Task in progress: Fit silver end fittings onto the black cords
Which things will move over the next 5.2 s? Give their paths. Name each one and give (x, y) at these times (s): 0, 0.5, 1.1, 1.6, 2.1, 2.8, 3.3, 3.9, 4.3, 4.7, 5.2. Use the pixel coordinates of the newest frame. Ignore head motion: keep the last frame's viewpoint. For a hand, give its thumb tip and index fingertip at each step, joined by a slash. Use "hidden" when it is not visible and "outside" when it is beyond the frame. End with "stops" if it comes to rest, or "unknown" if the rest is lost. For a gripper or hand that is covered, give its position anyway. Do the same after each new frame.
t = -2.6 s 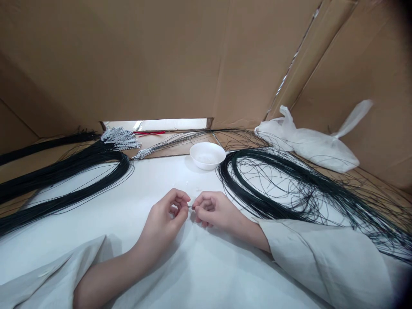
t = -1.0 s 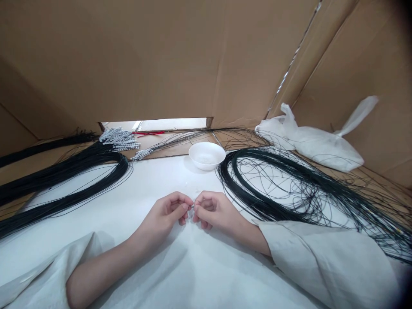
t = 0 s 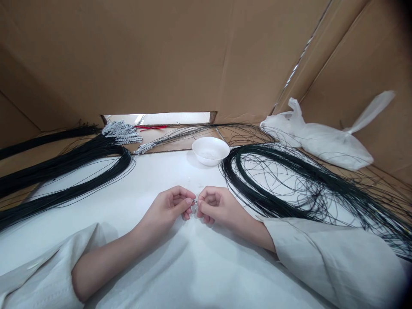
left hand: (195, 199)/(196, 201) (195, 200)/(196, 202) (196, 199)/(196, 201) (196, 201)/(197, 201) (190, 200)/(193, 195) (181, 191)/(184, 185) (185, 188)/(190, 191) (193, 197)/(197, 199) stops

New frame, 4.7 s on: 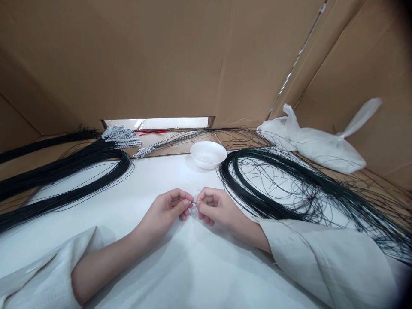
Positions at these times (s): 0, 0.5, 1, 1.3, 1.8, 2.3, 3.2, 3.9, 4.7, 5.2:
black cord: (196, 203) (195, 203) (195, 204) (195, 204) (195, 204) (195, 203) (191, 205) (205, 187) (210, 187) (193, 207)
left hand: (192, 199)/(193, 201) (191, 201)/(192, 204) (192, 202)/(193, 204) (192, 203)/(194, 205) (190, 203)/(194, 207) (189, 204)/(196, 205) (186, 204)/(184, 206) (182, 184)/(182, 183) (180, 182)/(182, 186) (187, 202)/(189, 203)
right hand: (201, 210)/(199, 209) (200, 209)/(199, 209) (199, 210)/(198, 210) (200, 209)/(199, 210) (199, 210)/(198, 210) (196, 207)/(197, 210) (193, 207)/(194, 210) (205, 191)/(206, 191) (209, 186)/(209, 186) (193, 207)/(193, 210)

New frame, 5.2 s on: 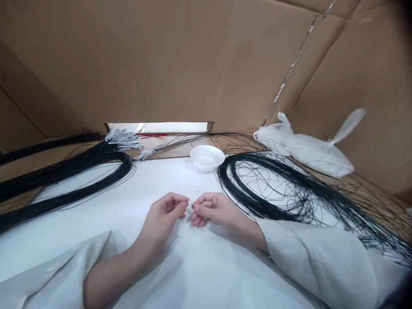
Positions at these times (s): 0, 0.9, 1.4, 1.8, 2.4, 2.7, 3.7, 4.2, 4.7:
left hand: (187, 202)/(189, 202) (193, 206)/(196, 209) stops
right hand: (193, 206)/(193, 209) (195, 214)/(196, 215) (196, 215)/(196, 215) stops

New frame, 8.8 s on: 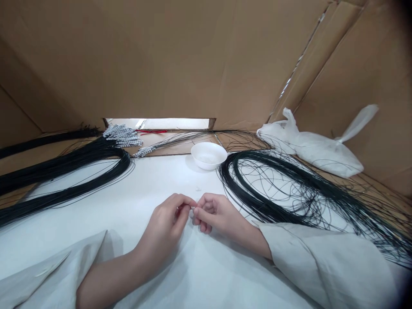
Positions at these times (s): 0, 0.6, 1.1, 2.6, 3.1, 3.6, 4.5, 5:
black cord: (193, 208) (193, 210) (193, 208) (212, 179) (195, 203) (195, 207) stops
left hand: (189, 207)/(196, 210) (187, 206)/(189, 209) (191, 207)/(191, 208) (187, 181)/(190, 185) (190, 206)/(190, 207) (192, 206)/(192, 205) (191, 205)/(195, 205) (192, 204)/(196, 205)
right hand: (192, 210)/(196, 214) (194, 211)/(195, 212) (193, 213)/(193, 219) (209, 183)/(211, 188) (199, 211)/(194, 210) (200, 212)/(198, 216) stops

